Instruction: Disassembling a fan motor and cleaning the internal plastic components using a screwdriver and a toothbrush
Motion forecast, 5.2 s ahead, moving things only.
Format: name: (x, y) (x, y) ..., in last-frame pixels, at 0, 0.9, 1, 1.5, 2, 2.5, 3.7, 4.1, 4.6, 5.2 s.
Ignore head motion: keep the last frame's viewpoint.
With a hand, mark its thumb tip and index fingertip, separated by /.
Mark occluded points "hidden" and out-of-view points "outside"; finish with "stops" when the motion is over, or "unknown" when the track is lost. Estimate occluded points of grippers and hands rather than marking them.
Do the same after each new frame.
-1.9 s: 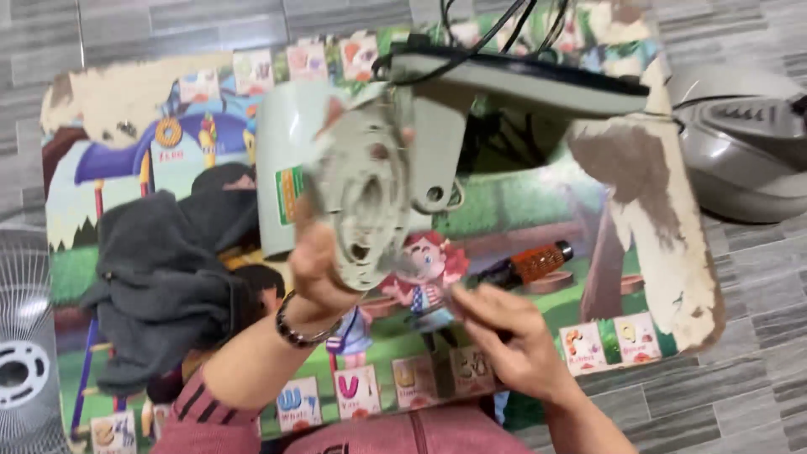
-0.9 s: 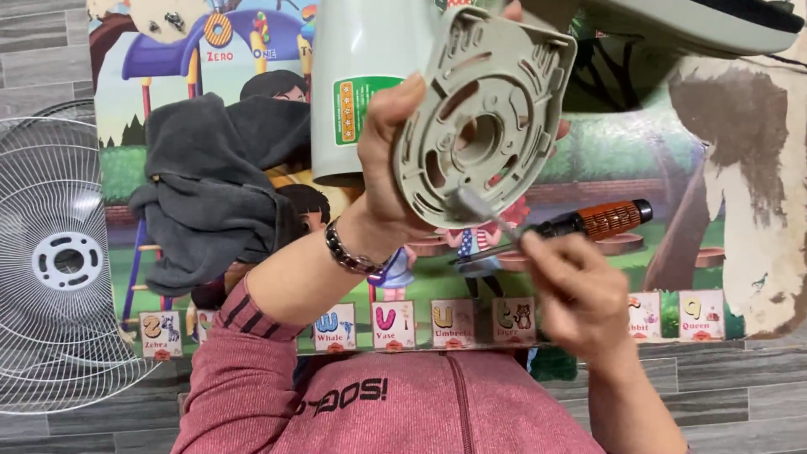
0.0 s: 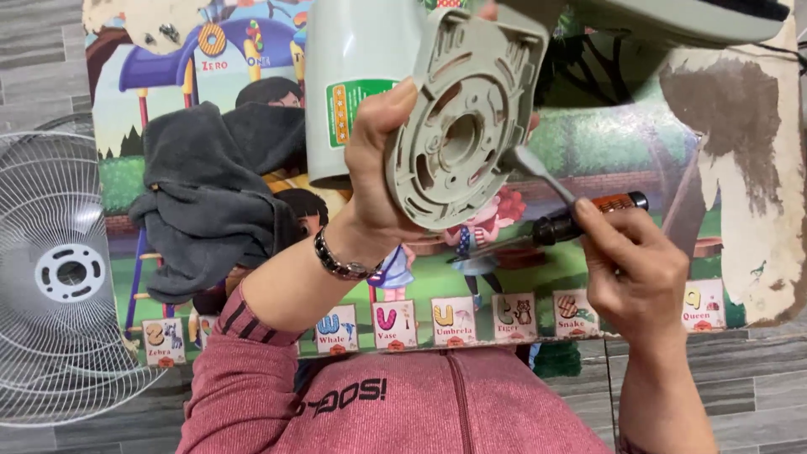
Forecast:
pale green plastic motor cover plate: (464, 124) (451, 132) (467, 148) (488, 168) (537, 196) (508, 160) (489, 165) (474, 161) (481, 178) (469, 124)
gray and purple toothbrush: (561, 192) (515, 221) (520, 207) (564, 217) (615, 136) (647, 172) (582, 171) (572, 187) (573, 174) (528, 200)
left hand: (412, 94)/(471, 82) (423, 276)/(454, 114) (449, 273)/(473, 132) (489, 280)/(493, 174) (516, 348)/(519, 178) (494, 153)/(523, 59) (472, 160)/(504, 55) (454, 150)/(492, 44) (462, 163)/(495, 57) (453, 147)/(455, 46)
right hand: (577, 237)/(565, 217) (545, 273)/(531, 234) (547, 266)/(535, 226) (577, 269)/(574, 222) (560, 214)/(571, 159) (633, 214)/(650, 168) (597, 217)/(604, 188) (592, 214)/(596, 192) (578, 211)/(585, 183) (544, 238)/(547, 202)

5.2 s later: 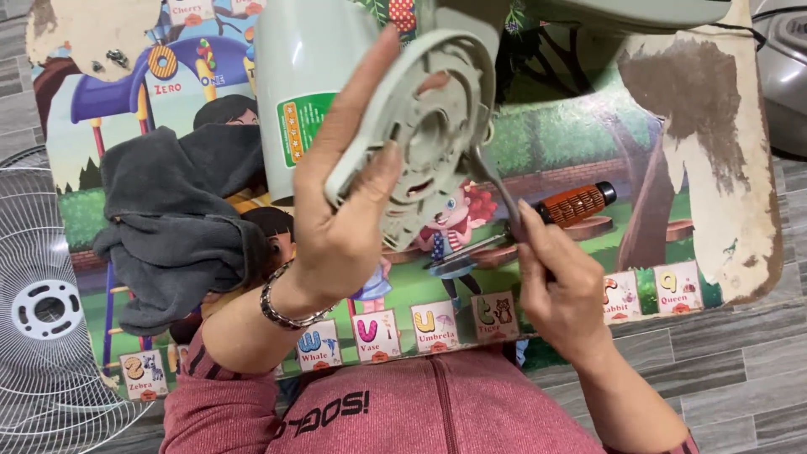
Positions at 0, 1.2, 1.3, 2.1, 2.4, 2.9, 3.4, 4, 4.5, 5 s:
pale green plastic motor cover plate: (422, 136) (543, 147) (532, 164) (490, 140) (461, 133) (475, 144) (499, 174) (501, 180) (489, 175) (489, 175)
gray and purple toothbrush: (504, 199) (727, 188) (712, 189) (566, 208) (510, 232) (489, 246) (493, 241) (489, 224) (512, 212) (530, 212)
left hand: (411, 159)/(396, 61) (583, 213)/(611, 177) (558, 213)/(595, 183) (417, 117)/(460, 40) (358, 114)/(422, 34) (328, 119)/(413, 50) (399, 129)/(485, 73) (406, 129)/(493, 83) (398, 134)/(478, 83) (389, 138)/(468, 78)
right hand: (525, 236)/(523, 200) (697, 228)/(719, 190) (688, 229)/(710, 190) (582, 247)/(582, 222) (557, 252)/(551, 232) (535, 260)/(522, 245) (530, 276)/(516, 247) (533, 254)/(521, 230) (557, 245)/(549, 215) (565, 264)/(550, 219)

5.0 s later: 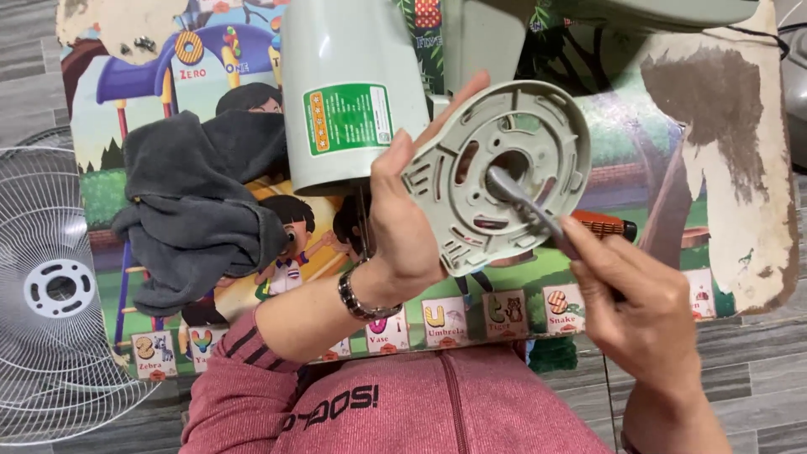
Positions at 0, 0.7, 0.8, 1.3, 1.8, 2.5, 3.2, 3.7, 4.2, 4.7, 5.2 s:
pale green plastic motor cover plate: (502, 174) (524, 162) (522, 165) (526, 166) (519, 174) (499, 196) (501, 179) (499, 172) (490, 175) (500, 181) (501, 183)
gray and purple toothbrush: (540, 214) (538, 229) (537, 231) (537, 237) (536, 220) (566, 208) (569, 176) (573, 148) (551, 168) (531, 170) (514, 177)
left hand: (405, 134)/(485, 77) (470, 214)/(531, 130) (463, 211)/(525, 125) (497, 228)/(542, 140) (457, 198)/(531, 121) (447, 123)/(534, 102) (415, 116)/(502, 81) (410, 121)/(493, 73) (408, 125)/(488, 73) (415, 128)/(495, 79) (416, 119)/(499, 78)
right hand: (573, 268)/(560, 222) (570, 280)/(547, 232) (571, 268)/(549, 228) (559, 281)/(540, 231) (585, 256)/(574, 223) (659, 248)/(611, 226) (586, 236)/(569, 203) (585, 216)/(567, 187) (587, 218)/(575, 175) (577, 206)/(566, 169) (569, 209)/(558, 173)

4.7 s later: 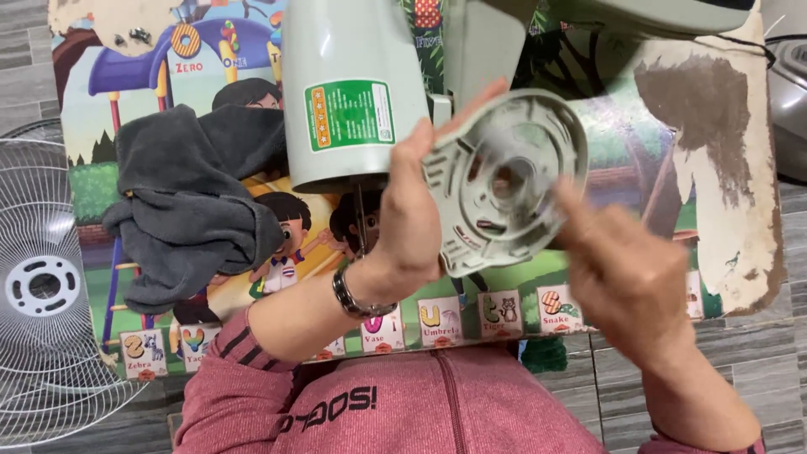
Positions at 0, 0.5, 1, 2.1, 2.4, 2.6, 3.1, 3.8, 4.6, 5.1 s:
pale green plastic motor cover plate: (507, 180) (507, 183) (517, 191) (468, 138) (502, 172) (468, 147) (472, 154) (463, 149) (477, 167) (480, 189)
gray and purple toothbrush: (532, 170) (515, 177) (518, 169) (505, 236) (508, 242) (562, 235) (558, 233) (545, 185) (562, 113) (566, 138)
left hand: (423, 124)/(504, 77) (424, 116)/(508, 76) (404, 124)/(461, 100) (352, 73)/(466, 38) (385, 86)/(501, 63) (368, 72)/(475, 28) (373, 73)/(477, 38) (358, 88)/(448, 35) (383, 89)/(479, 58) (388, 98)/(490, 76)
right hand: (577, 207)/(568, 170) (569, 210)/(560, 173) (563, 221)/(552, 183) (575, 267)/(542, 231) (582, 271)/(542, 237) (615, 264)/(584, 236) (628, 255)/(594, 229) (598, 209)/(584, 182) (598, 158)/(585, 129) (617, 164)/(593, 146)

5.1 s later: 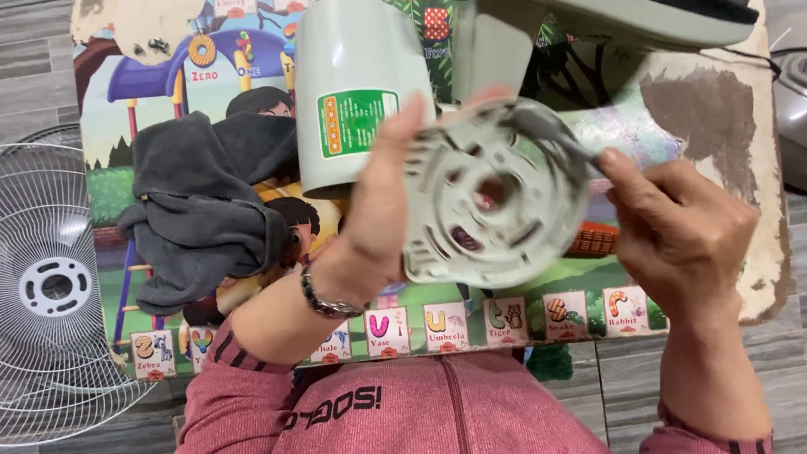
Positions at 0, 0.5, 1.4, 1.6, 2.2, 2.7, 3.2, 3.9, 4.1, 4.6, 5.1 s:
pale green plastic motor cover plate: (492, 193) (475, 231) (468, 250) (435, 238) (405, 221) (439, 217) (377, 175) (390, 166) (375, 147) (351, 134) (344, 142)
gray and purple toothbrush: (574, 148) (545, 181) (528, 201) (553, 194) (551, 185) (543, 172) (528, 188) (528, 166) (482, 191) (458, 186) (451, 200)
left hand: (407, 101)/(504, 84) (397, 123)/(498, 120) (396, 151)/(464, 143) (367, 145)/(459, 136) (323, 141)/(424, 118) (351, 141)/(450, 112) (263, 133)/(357, 66) (272, 160)/(328, 65) (281, 183)/(310, 75) (265, 187)/(283, 68) (290, 260)/(271, 117)
right hand: (623, 174)/(601, 156) (618, 186)/(585, 182) (599, 197)/(572, 191) (612, 190)/(583, 189) (620, 186)/(583, 180) (602, 200)/(571, 172) (570, 210)/(557, 181) (544, 216)/(541, 177) (500, 250)/(506, 198) (493, 242)/(492, 198) (480, 260)/(473, 216)

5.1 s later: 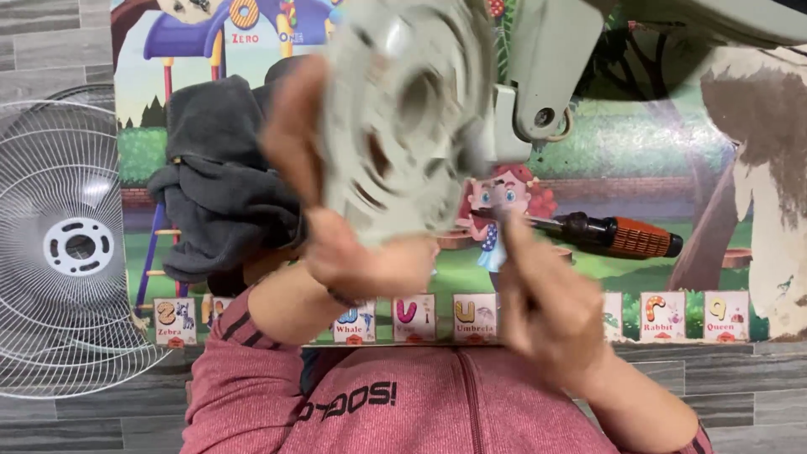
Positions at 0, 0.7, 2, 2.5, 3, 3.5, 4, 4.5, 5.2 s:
pale green plastic motor cover plate: (406, 116) (409, 124) (512, 192) (524, 228) (495, 208) (458, 186) (470, 150) (461, 126) (535, 170)
gray and purple toothbrush: (492, 189) (488, 250) (523, 276) (548, 204) (550, 213) (633, 189) (513, 257) (541, 196) (591, 250)
left hand: (336, 235)/(333, 82) (322, 208)/(329, 57) (440, 86)/(526, 90) (445, 127)/(479, 101) (416, 110)/(511, 106) (371, 101)/(488, 90) (365, 86)/(413, 70) (346, 91)/(453, 33) (441, 89)/(528, 51)
right hand: (514, 254)/(515, 207) (516, 296)/(500, 257) (623, 309)/(557, 269) (630, 241)/(592, 202) (620, 245)/(594, 205) (664, 231)/(651, 200) (575, 302)/(544, 254) (566, 275)/(558, 202) (595, 217)/(611, 203)

